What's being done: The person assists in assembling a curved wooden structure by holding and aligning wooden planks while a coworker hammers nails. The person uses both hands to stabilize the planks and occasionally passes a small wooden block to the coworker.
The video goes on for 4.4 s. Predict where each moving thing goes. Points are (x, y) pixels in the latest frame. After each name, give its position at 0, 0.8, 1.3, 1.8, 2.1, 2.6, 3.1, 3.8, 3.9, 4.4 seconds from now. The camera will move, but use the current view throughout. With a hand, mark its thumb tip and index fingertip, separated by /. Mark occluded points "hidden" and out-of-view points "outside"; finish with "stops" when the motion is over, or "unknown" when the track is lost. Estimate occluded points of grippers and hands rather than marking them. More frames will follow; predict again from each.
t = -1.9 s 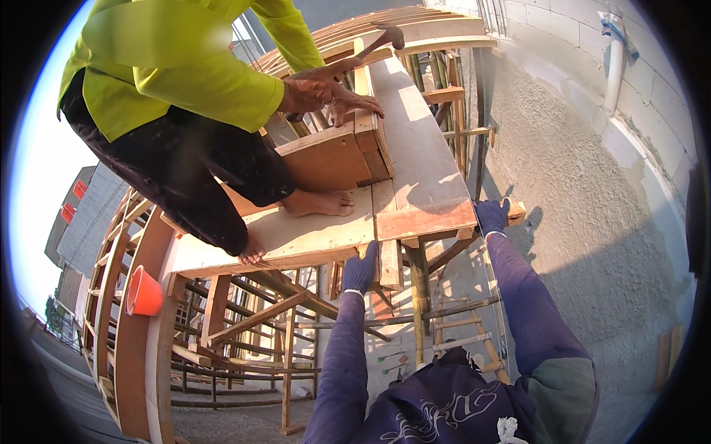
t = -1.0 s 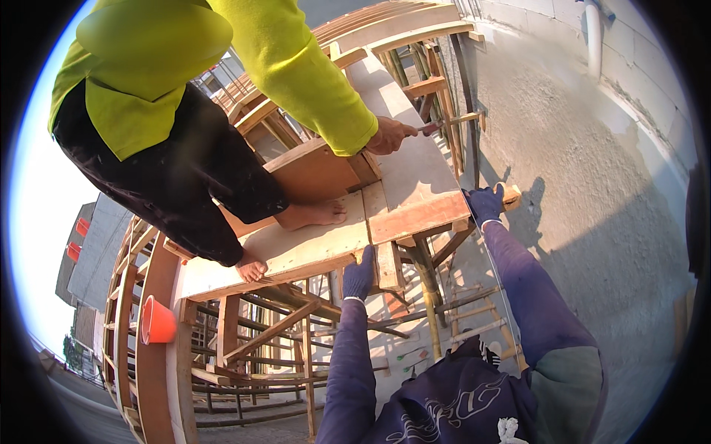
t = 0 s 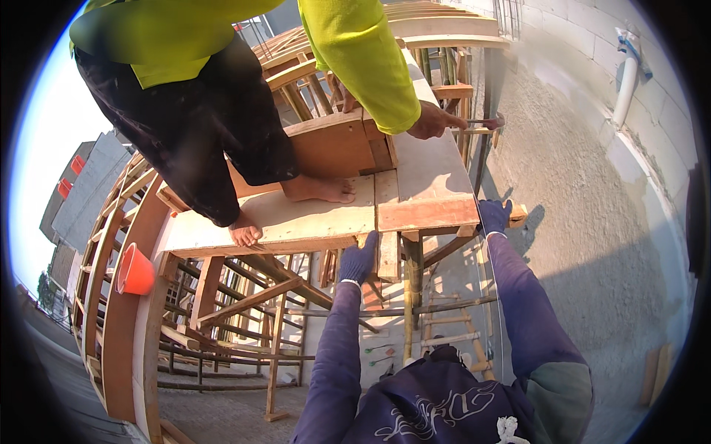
left hand: (374, 233)/(359, 251) (373, 234)/(361, 250) (348, 139)/(335, 135) (327, 118)/(325, 122) (329, 119)/(326, 117) (404, 118)/(382, 106) (384, 117)/(364, 102) (384, 244)/(357, 235) (392, 240)/(367, 237) (389, 234)/(368, 246)
right hand: (478, 202)/(480, 206) (476, 204)/(474, 203) (473, 201)/(477, 211) (475, 205)/(480, 214) (476, 203)/(481, 213) (473, 203)/(477, 213) (474, 209)/(479, 221) (474, 206)/(479, 213) (482, 207)/(482, 208) (487, 206)/(488, 205)

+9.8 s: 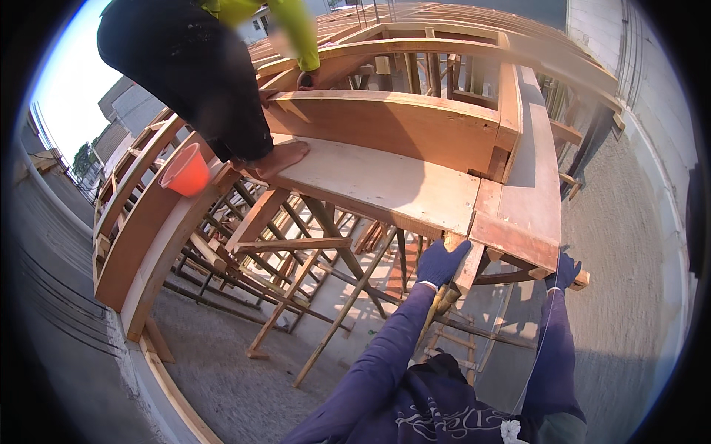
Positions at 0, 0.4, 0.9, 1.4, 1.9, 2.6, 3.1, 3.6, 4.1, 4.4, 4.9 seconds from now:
left hand: (466, 243)/(443, 248) (455, 244)/(434, 248) (459, 245)/(435, 246) (459, 243)/(440, 249) (369, 191)/(373, 209) (373, 190)/(373, 225) (373, 190)/(372, 221) (373, 188)/(366, 228) (371, 191)/(369, 224) (366, 192)/(379, 212) (366, 189)/(380, 208)
right hand: (552, 253)/(555, 255) (543, 251)/(543, 253) (548, 249)/(548, 256) (551, 251)/(550, 257) (550, 254)/(548, 259) (557, 270)/(562, 264) (572, 264)/(564, 260) (526, 136)/(535, 120) (450, 131)/(467, 112) (451, 122)/(465, 101) (539, 190)/(557, 189)

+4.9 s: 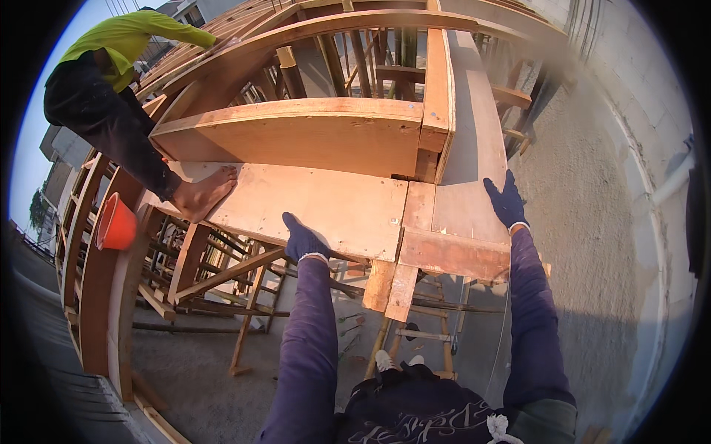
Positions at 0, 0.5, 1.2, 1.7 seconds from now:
left hand: (284, 214)/(306, 226) (284, 211)/(302, 219) (290, 209)/(295, 243) (296, 207)/(297, 247)
right hand: (487, 179)/(509, 172) (510, 247)/(518, 248) (513, 246)/(516, 246) (516, 247)/(523, 238)

